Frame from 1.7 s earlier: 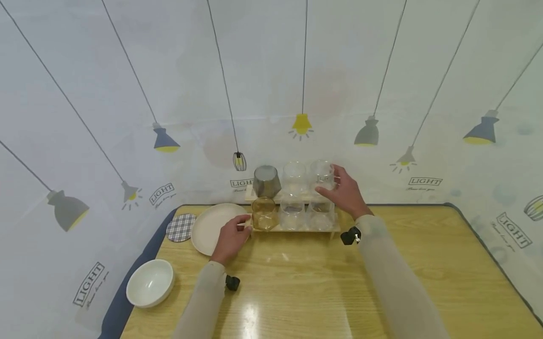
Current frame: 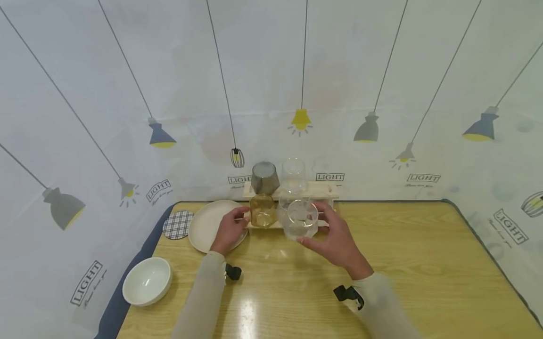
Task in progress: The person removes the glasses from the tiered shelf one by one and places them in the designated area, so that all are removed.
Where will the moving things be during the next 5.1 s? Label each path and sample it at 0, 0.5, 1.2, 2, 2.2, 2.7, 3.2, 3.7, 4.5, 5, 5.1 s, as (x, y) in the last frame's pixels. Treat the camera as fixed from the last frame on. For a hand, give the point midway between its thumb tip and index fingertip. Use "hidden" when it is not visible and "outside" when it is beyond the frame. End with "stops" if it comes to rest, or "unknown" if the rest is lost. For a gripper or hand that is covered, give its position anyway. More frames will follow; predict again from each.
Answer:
clear faceted glass: (300, 219) (276, 250) (258, 266) stops
clear faceted glass: (293, 173) (293, 173) (293, 173) (293, 173) (293, 173) (293, 173) (293, 173) (293, 173) (295, 171) (298, 181) (299, 187)
right hand: (301, 218) (277, 244) (260, 261) (268, 244) (274, 230) (291, 198) (302, 173) (294, 170) (295, 168) (298, 177) (298, 183)

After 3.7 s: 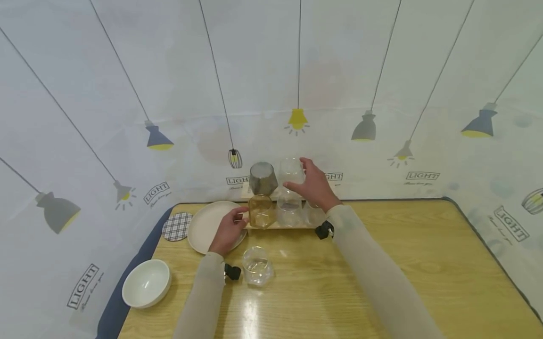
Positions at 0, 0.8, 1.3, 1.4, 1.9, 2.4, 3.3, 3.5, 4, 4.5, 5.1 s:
clear faceted glass: (291, 173) (293, 171) (296, 181) (296, 187) (295, 228) (291, 252) (291, 262) stops
right hand: (292, 170) (292, 168) (296, 177) (296, 183) (294, 224) (289, 247) (290, 257) (292, 251) (288, 227) (279, 190) (265, 172)

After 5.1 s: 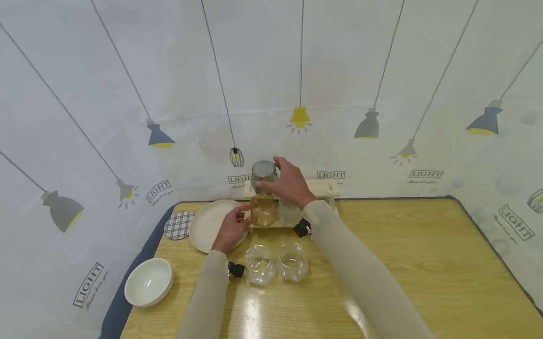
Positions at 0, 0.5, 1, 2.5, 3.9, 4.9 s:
smoky gray glass: (265, 175) (264, 175) (270, 172) (328, 261) stops
right hand: (267, 171) (265, 175) (270, 169) (325, 253) (332, 208) (324, 206)

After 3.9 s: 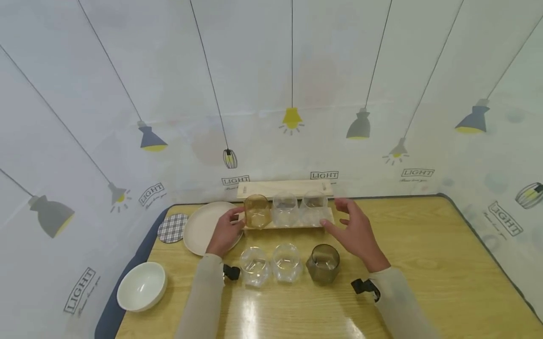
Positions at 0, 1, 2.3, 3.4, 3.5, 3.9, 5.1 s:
clear hexagonal glass: (314, 209) (317, 208) (266, 283) (254, 313) stops
right hand: (326, 208) (318, 206) (269, 275) (256, 306) (257, 305) (260, 289) (287, 199)

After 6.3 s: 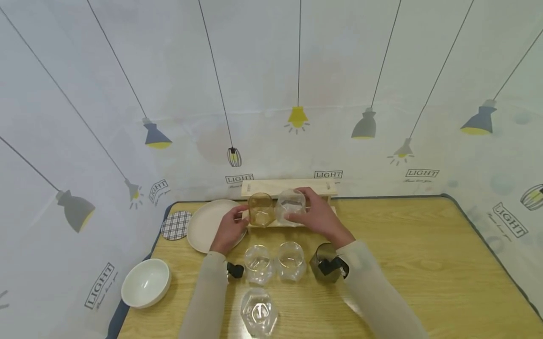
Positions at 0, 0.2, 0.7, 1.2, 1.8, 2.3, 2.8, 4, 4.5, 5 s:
iridescent clear glass: (291, 207) (293, 211) (303, 234) (302, 275) (298, 299) stops
right hand: (289, 201) (292, 206) (301, 228) (301, 268) (294, 293) (295, 294) (296, 280) (272, 195) (259, 197) (258, 204)

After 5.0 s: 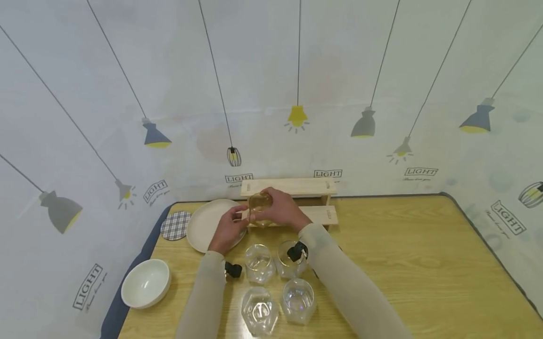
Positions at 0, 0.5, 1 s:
amber glass: (261, 208) (270, 209) (293, 222)
right hand: (258, 203) (263, 202) (285, 215)

